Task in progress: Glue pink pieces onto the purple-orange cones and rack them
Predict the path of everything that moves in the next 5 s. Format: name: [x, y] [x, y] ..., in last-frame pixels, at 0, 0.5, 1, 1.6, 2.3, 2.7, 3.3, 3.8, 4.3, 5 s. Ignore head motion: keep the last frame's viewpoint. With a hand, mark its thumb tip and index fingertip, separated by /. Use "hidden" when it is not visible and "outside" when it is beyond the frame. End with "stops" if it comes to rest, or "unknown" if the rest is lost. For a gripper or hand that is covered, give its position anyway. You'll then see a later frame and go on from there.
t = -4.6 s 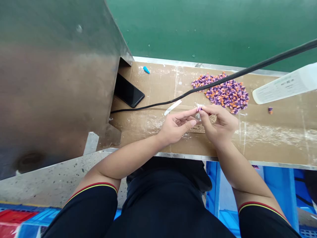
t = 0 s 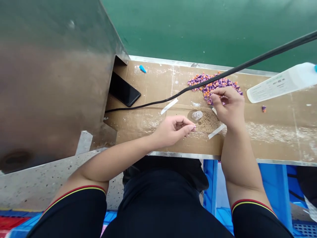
purple-orange cone: [211, 93] [200, 114] [202, 115] [202, 125] [188, 111] [186, 113] [185, 112] [183, 113] [184, 113] [187, 111]
small pink piece: [194, 128] [187, 119] [186, 117] [185, 116] [181, 111] [179, 112] [180, 110] [181, 111] [182, 112] [185, 110]
left hand: [194, 127]/[193, 129] [189, 118]/[189, 120] [187, 116]/[186, 118] [186, 115]/[185, 117] [182, 108]/[182, 114] [183, 110]/[181, 115] [182, 111]/[183, 111] [183, 113]/[183, 112] [183, 116]/[185, 112] [184, 119]/[187, 111]
right hand: [210, 96]/[208, 96] [202, 114]/[199, 116] [205, 114]/[202, 117] [205, 124]/[203, 127] [189, 112]/[186, 112] [187, 114]/[187, 114] [186, 113]/[185, 115] [184, 114]/[182, 114] [184, 114]/[183, 116] [187, 113]/[186, 114]

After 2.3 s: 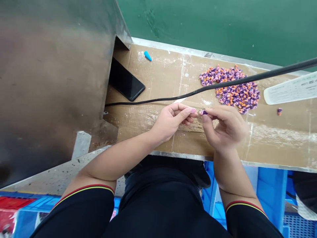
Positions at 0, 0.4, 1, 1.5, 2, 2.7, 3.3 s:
left hand: [198, 109]/[193, 114] [200, 113]/[193, 115] [197, 113]/[196, 112] [199, 116]/[197, 113] [197, 118]/[201, 115] [197, 122]/[203, 113] [198, 121]/[202, 111]
right hand: [204, 114]/[202, 114] [202, 115]/[201, 116] [200, 114]/[199, 117] [197, 115]/[197, 116] [198, 115]/[197, 118] [201, 114]/[200, 116] [209, 142]/[205, 143]

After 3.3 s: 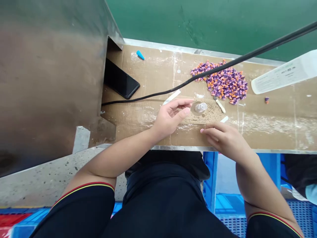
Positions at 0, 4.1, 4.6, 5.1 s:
purple-orange cone: hidden hidden [219, 95] [213, 100]
right hand: [204, 132]/[201, 133] [239, 81]/[233, 74] [219, 97]/[218, 93] [212, 102]/[212, 101]

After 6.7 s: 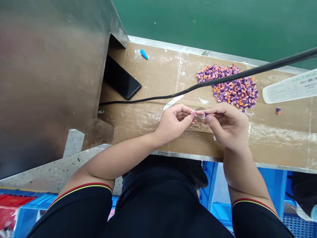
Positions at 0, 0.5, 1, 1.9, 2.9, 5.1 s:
purple-orange cone: [204, 115] [218, 118] [217, 115] [202, 114] [203, 113] hidden
small pink piece: [194, 114] [194, 112] [195, 112] [198, 114] [200, 112] hidden
left hand: [202, 116]/[195, 116] [201, 114]/[196, 115] [204, 114]/[194, 115] [204, 114]/[200, 115] [202, 120]/[205, 115] [186, 155]/[218, 163]
right hand: [205, 116]/[202, 115] [221, 118]/[219, 120] [220, 116]/[221, 118] [200, 116]/[200, 118] [202, 115]/[201, 117] [258, 161]/[260, 163]

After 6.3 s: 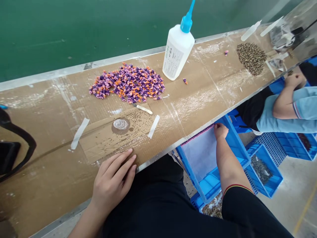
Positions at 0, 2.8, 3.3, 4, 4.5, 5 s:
right hand: [213, 123]/[215, 124] [210, 136]/[209, 134] [226, 121]/[222, 116] [123, 103]/[126, 103] [123, 104]/[125, 105] [114, 101]/[108, 95]

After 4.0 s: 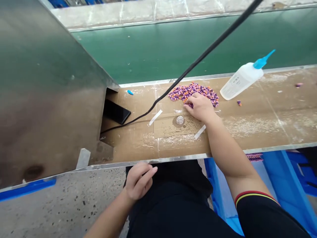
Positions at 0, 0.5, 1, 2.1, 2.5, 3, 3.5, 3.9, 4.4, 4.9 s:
purple-orange cone: hidden hidden [186, 102] [179, 117] [186, 115] [185, 106] [169, 115] stops
small pink piece: hidden hidden [169, 119] [167, 117] [166, 117] [166, 116] [164, 116] [167, 117] [163, 113] [163, 114]
left hand: [148, 170]/[158, 167] [171, 118]/[174, 117] [169, 118]/[171, 118] [169, 117]/[171, 115] [169, 117]/[170, 114] [168, 116]/[170, 114] [168, 115]/[167, 118] [170, 116]/[174, 119] [165, 113]/[167, 114] [166, 114]/[167, 114]
right hand: [185, 106]/[186, 106] [184, 106]/[184, 107] [185, 102]/[181, 98] [181, 115]/[179, 118] [186, 114]/[186, 117] [184, 107]/[184, 107] [169, 116]/[168, 118] [169, 116]/[169, 116] [167, 117]/[167, 118] [169, 116]/[168, 118]

